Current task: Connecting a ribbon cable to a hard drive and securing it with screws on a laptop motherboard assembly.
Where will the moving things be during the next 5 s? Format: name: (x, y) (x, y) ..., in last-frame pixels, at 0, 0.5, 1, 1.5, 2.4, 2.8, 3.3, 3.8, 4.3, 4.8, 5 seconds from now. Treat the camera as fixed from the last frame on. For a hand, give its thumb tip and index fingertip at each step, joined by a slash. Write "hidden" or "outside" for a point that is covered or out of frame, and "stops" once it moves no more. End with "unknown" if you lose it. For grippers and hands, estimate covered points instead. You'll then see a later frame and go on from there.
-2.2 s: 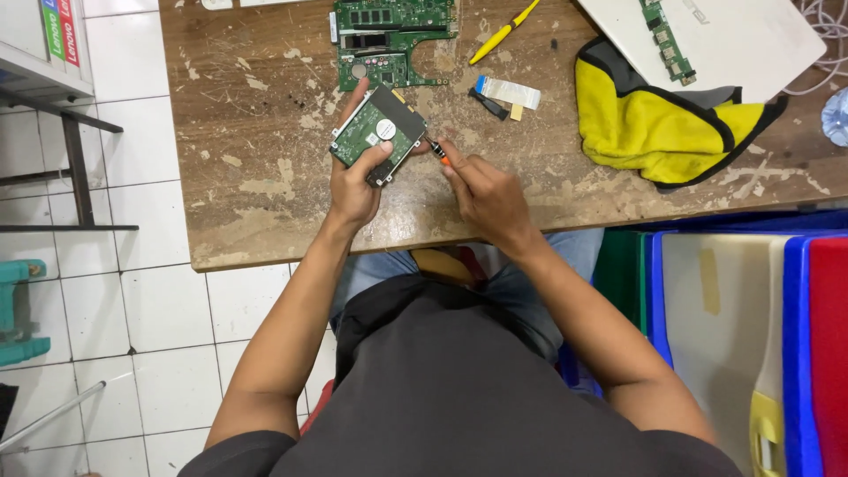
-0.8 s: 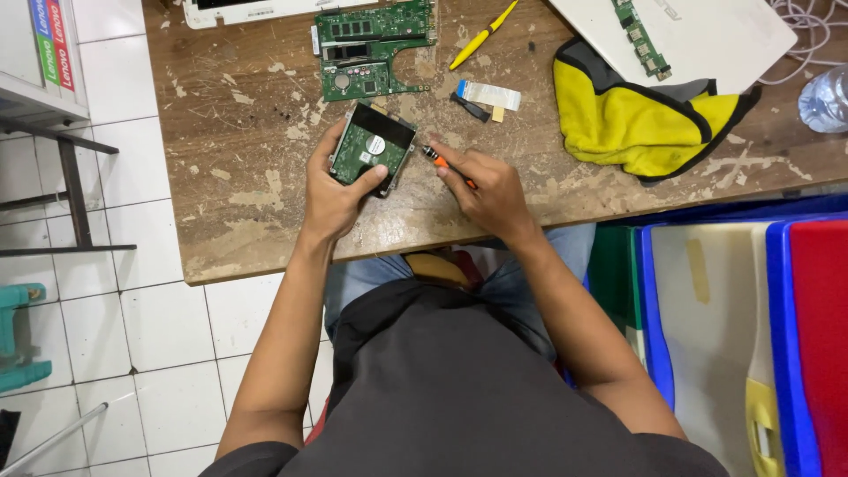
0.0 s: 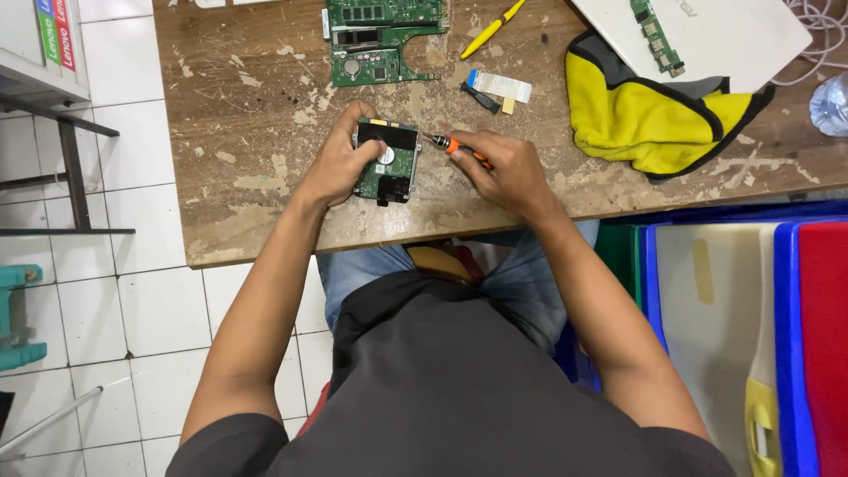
laptop hard drive with green circuit board: (386, 160) (383, 159) (386, 162) (385, 163) (389, 168) (382, 147) (424, 143) (452, 156) (450, 162) (424, 141) (418, 154)
orange and black screwdriver: (458, 148) (454, 150) (453, 151) (453, 149) (456, 155) (463, 146) (480, 132) (493, 119) (494, 122) stops
left hand: (382, 147)/(376, 131) (383, 148)/(395, 116) (385, 153)/(398, 123) (409, 167)/(396, 123) (423, 177)/(410, 135) (386, 121)/(373, 97) (427, 133)/(382, 110) (456, 162)/(445, 120) (457, 161)/(451, 130) (426, 131)/(413, 114) (426, 135)/(409, 127)
right hand: (455, 153)/(447, 137) (452, 157)/(444, 144) (452, 156)/(444, 142) (454, 154)/(442, 141) (454, 161)/(442, 147) (450, 157)/(455, 139) (461, 139)/(469, 144) (478, 127)/(483, 140) (473, 125)/(477, 133) (478, 131)/(480, 118) (477, 134)/(478, 121)

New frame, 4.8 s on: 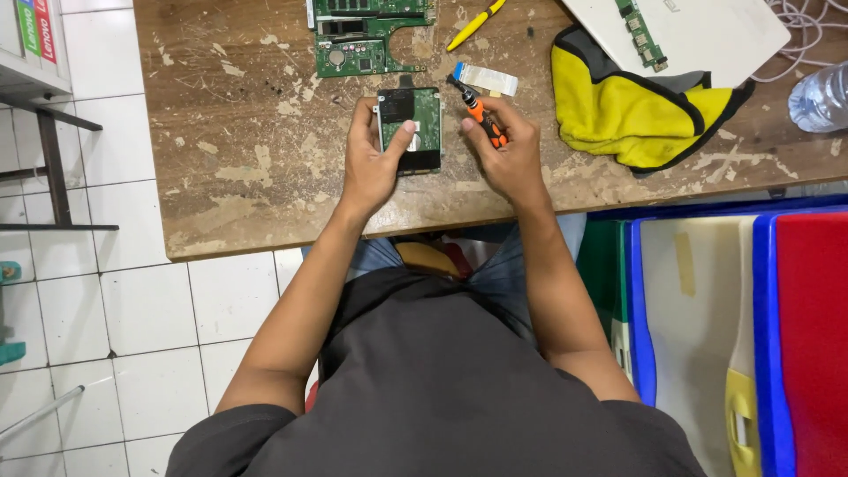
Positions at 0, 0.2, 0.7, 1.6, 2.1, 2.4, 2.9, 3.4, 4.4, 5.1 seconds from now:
laptop hard drive with green circuit board: (409, 130) (404, 143) (401, 149) (394, 160) (395, 155) (395, 154) (385, 144) (390, 141) (394, 121) (395, 121)
orange and black screwdriver: (480, 113) (476, 116) (473, 117) (463, 142) (465, 143) (464, 142) (458, 132) (461, 129) (466, 124) (471, 123)
left hand: (411, 119)/(399, 102) (412, 123)/(394, 115) (410, 122)/(391, 123) (432, 153)/(417, 130) (433, 150)/(421, 123) (436, 148)/(425, 125) (413, 139)/(404, 123) (430, 134)/(426, 109) (433, 129)/(442, 102) (431, 121)/(440, 101)
right hand: (465, 120)/(466, 107) (464, 123)/(464, 110) (469, 120)/(461, 116) (457, 140)/(450, 135) (460, 142)/(453, 135) (460, 142)/(452, 136) (456, 139)/(450, 130) (467, 124)/(472, 136) (467, 112)/(479, 135) (463, 115)/(474, 129)

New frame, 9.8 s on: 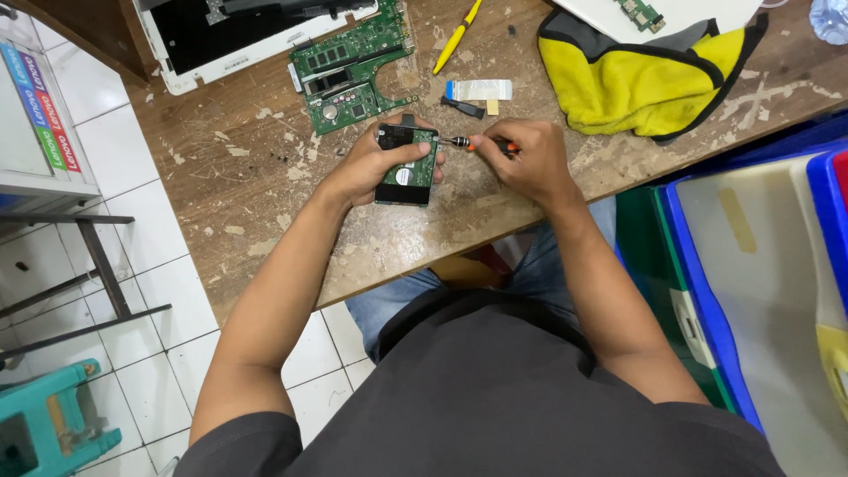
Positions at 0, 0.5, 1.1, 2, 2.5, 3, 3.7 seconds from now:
laptop hard drive with green circuit board: (407, 166) (407, 164) (411, 167) (420, 165) (421, 158) stops
left hand: (431, 150)/(439, 131) (429, 148)/(436, 131) (430, 136)/(421, 122) (438, 148)/(429, 128) (434, 151)/(431, 132) (440, 144)/(434, 128) (434, 149)/(433, 135)

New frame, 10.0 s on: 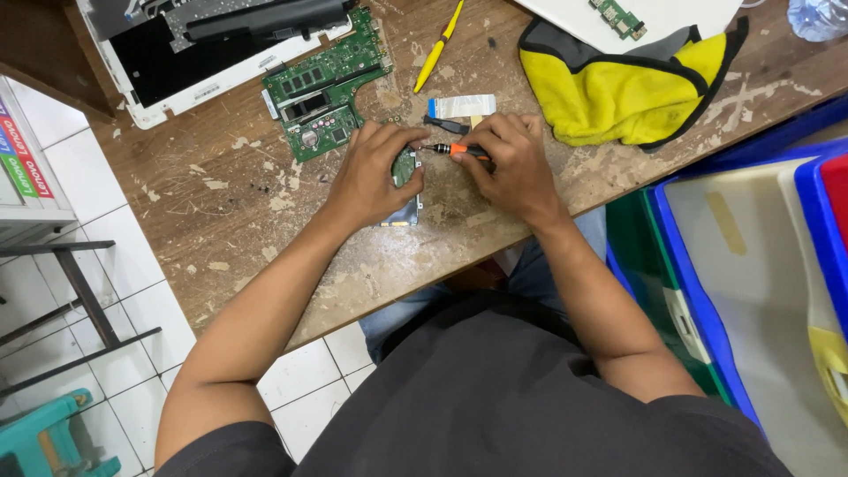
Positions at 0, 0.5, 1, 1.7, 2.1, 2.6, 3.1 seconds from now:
left hand: (417, 173)/(428, 138) (421, 165)/(426, 141) (419, 146)/(419, 143) (419, 145)/(420, 132) (428, 165)/(414, 145) (430, 181)/(379, 138) (422, 166)/(374, 117)
right hand: (451, 154)/(462, 150) (454, 151)/(466, 146) (457, 152)/(467, 146) (458, 156)/(469, 149) (462, 154)/(470, 146) stops

